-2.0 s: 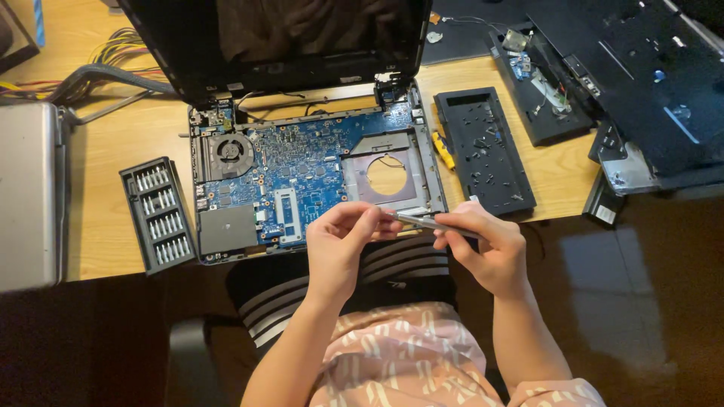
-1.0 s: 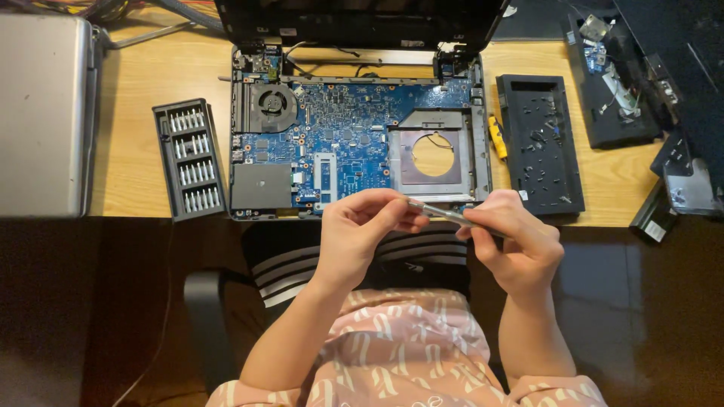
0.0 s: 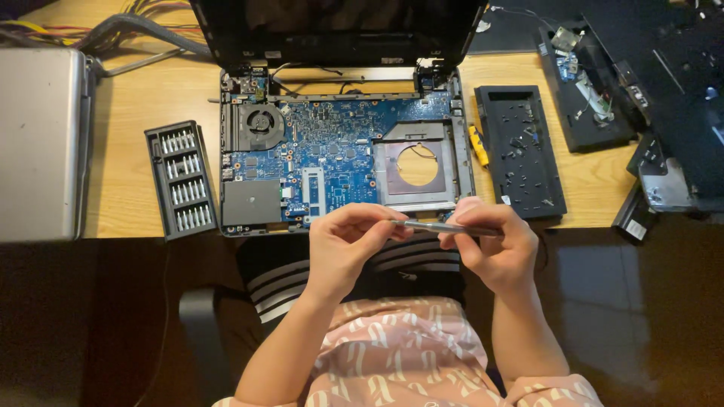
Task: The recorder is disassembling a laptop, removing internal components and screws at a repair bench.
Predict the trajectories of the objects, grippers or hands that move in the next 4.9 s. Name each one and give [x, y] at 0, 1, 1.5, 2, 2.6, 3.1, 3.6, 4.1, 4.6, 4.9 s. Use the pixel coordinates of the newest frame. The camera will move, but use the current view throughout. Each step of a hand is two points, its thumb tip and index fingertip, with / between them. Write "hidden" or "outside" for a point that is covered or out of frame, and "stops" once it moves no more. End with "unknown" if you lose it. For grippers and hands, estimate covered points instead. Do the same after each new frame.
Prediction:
silver precision screwdriver: [448, 228] [439, 216] [366, 159] [305, 175] [305, 176] [291, 178] hidden hidden hidden hidden
left hand: [388, 223]/[392, 218] [392, 231]/[390, 203] [280, 236]/[270, 226] [281, 233]/[273, 217] [281, 233]/[273, 216] [281, 222]/[269, 208] [294, 209]/[279, 201] [277, 224]/[275, 215] [274, 216]/[274, 203] [274, 219]/[274, 204]
right hand: [455, 229]/[464, 220] [450, 222]/[442, 208] [363, 157]/[363, 153] [297, 179]/[299, 173] [293, 185]/[300, 177] [277, 199]/[294, 185] [281, 210]/[279, 194] [284, 194]/[287, 184] [286, 195]/[306, 187] [276, 211]/[298, 186]

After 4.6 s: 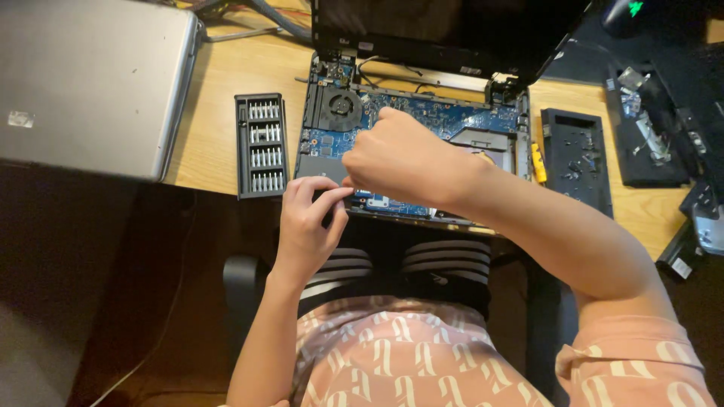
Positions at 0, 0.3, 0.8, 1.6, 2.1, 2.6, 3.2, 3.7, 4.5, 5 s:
silver precision screwdriver: hidden hidden hidden hidden [459, 187] [486, 242] [493, 256] [481, 268] [464, 269] [481, 263]
left hand: [341, 203]/[346, 191] [341, 206]/[345, 191] [343, 204]/[345, 193] [342, 202]/[345, 192] [349, 209]/[352, 189] [386, 224]/[387, 192] [399, 229]/[391, 192] [377, 214]/[369, 188] [365, 187]/[361, 165] [369, 218]/[370, 186]
right hand: [362, 185]/[383, 181] [350, 198]/[374, 179] [363, 183]/[375, 184] [365, 188]/[375, 188] [475, 199]/[467, 171] [505, 251]/[499, 235] [506, 260]/[503, 252] [469, 255]/[474, 270] [450, 255]/[457, 269] [470, 249]/[475, 262]

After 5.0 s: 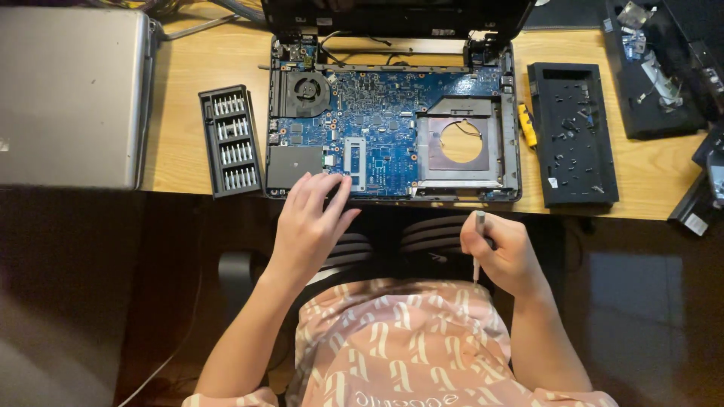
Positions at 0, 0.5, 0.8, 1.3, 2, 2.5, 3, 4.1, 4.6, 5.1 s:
silver precision screwdriver: [477, 245] [479, 246] [531, 217] [518, 212] [516, 219] [519, 218] [570, 190] [637, 180] stops
black laptop palmrest cover with copper underside: [704, 45] [704, 45] [704, 45] [704, 45] [704, 45] [704, 45] [704, 45] [704, 45] outside outside
left hand: [354, 211]/[348, 179] [355, 208]/[343, 173] [362, 207]/[358, 177] [363, 206]/[361, 177] [354, 208]/[343, 183] [329, 208]/[310, 191] [344, 212]/[333, 187] [406, 227]/[417, 216] [416, 230]/[427, 216] [412, 222]/[423, 211]
right hand: [464, 233]/[472, 244] [468, 230]/[474, 244] [511, 214]/[500, 214] [504, 212]/[511, 191] [501, 213]/[509, 193] [502, 213]/[511, 198] [568, 200]/[568, 169] unknown

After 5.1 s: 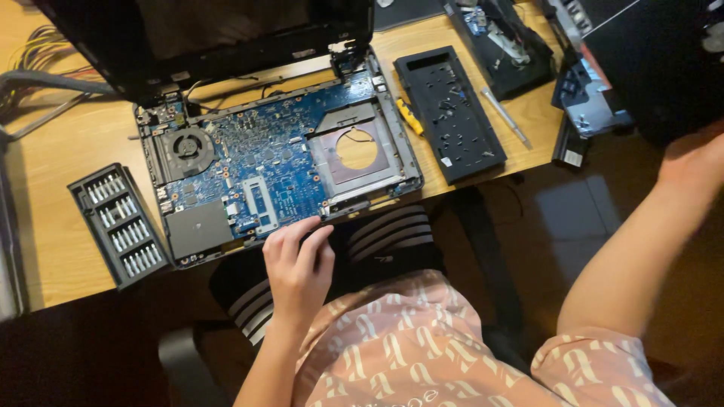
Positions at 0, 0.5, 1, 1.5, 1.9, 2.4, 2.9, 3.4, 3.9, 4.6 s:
black laptop palmrest cover with copper underside: [667, 66] [521, 84] [330, 116] [293, 141] [310, 132] [303, 134] [242, 128] [277, 133] [235, 222] [231, 235]
left hand: [323, 241]/[325, 227] [298, 220]/[296, 205] [243, 217]/[269, 225] [222, 233]/[251, 239] [247, 234]/[269, 232] [245, 230]/[264, 233] [200, 236]/[221, 234] [228, 235]/[244, 231] [262, 247]/[280, 241] [305, 314]/[347, 296]
right hand: outside [639, 147]/[670, 109] [489, 134]/[484, 114] [436, 133]/[421, 108] [447, 128]/[432, 114] [438, 123]/[421, 110] [443, 155]/[418, 135] [469, 243]/[461, 188] [352, 250]/[326, 176] [376, 178]/[367, 159]

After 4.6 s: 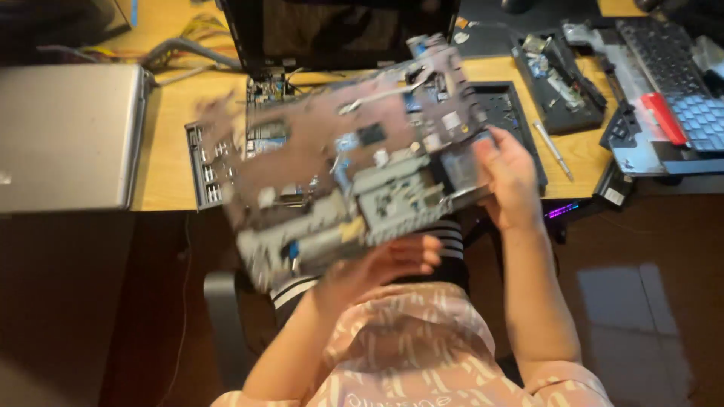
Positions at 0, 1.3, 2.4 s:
black laptop palmrest cover with copper underside: [345, 158] [390, 100] [392, 96]
left hand: [387, 242]/[423, 242] [311, 171]/[295, 153] [319, 180]/[307, 158]
right hand: [484, 142]/[476, 128] [496, 123]/[507, 114] [490, 161]/[497, 124]

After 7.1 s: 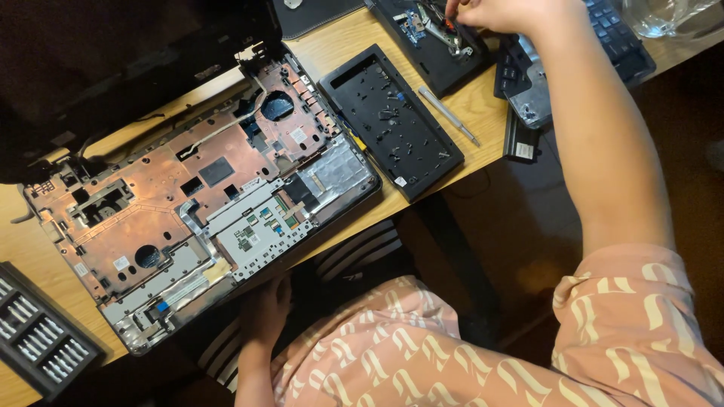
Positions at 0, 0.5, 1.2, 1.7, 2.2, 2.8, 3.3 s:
small green circuit board: hidden hidden [444, 9] [339, 174] [304, 237] [304, 242] [308, 261]
left hand: [289, 279]/[287, 268] [287, 277]/[285, 266] [310, 287]/[311, 276] [319, 259]/[321, 235] [284, 257]/[281, 233] [296, 267]/[297, 240] [312, 286]/[266, 274]
right hand: [455, 15]/[446, 13] [456, 29]/[451, 19] [457, 3]/[454, 4] [351, 150]/[352, 157] [327, 234]/[311, 213] [320, 225]/[309, 216] [330, 245]/[325, 234]

